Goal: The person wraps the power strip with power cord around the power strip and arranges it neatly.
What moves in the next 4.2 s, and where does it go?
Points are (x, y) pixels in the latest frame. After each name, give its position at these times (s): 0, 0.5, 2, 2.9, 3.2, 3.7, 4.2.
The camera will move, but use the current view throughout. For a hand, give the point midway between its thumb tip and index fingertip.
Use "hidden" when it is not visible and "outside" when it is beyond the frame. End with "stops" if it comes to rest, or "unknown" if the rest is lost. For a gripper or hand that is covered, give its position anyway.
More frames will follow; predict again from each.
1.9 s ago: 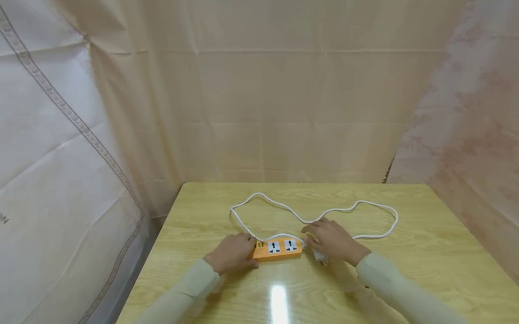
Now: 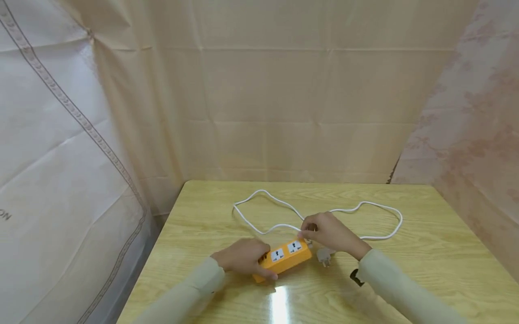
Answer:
orange power strip with white cord: (282, 259) (279, 251) (276, 249) (262, 220) (262, 220) (258, 222) (257, 222)
left hand: (271, 270) (269, 265) (270, 262) (259, 233) (255, 231) (251, 232) (250, 235)
right hand: (300, 237) (298, 221) (277, 221) (284, 225) (286, 227) (287, 230) (287, 236)

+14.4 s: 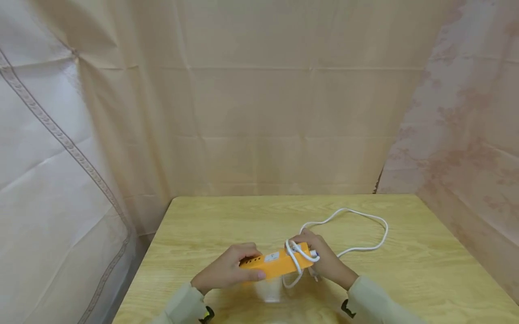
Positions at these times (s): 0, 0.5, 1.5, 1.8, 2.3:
orange power strip with white cord: (276, 263) (273, 248) (271, 246) (265, 235) (262, 234)
left hand: (267, 270) (265, 254) (264, 261) (261, 248) (257, 247)

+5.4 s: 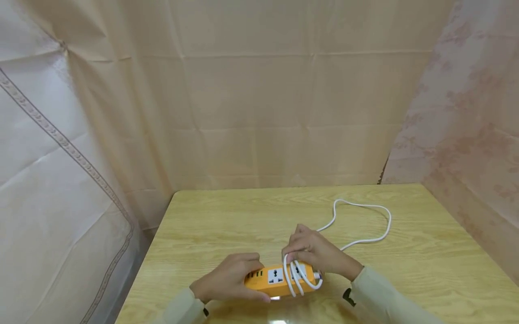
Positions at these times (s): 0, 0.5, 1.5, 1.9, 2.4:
orange power strip with white cord: (280, 280) (282, 281) (280, 260) (275, 245) (267, 237)
left hand: (268, 290) (272, 291) (272, 270) (269, 257) (263, 247)
right hand: (285, 259) (288, 258) (293, 245) (290, 249) (286, 250)

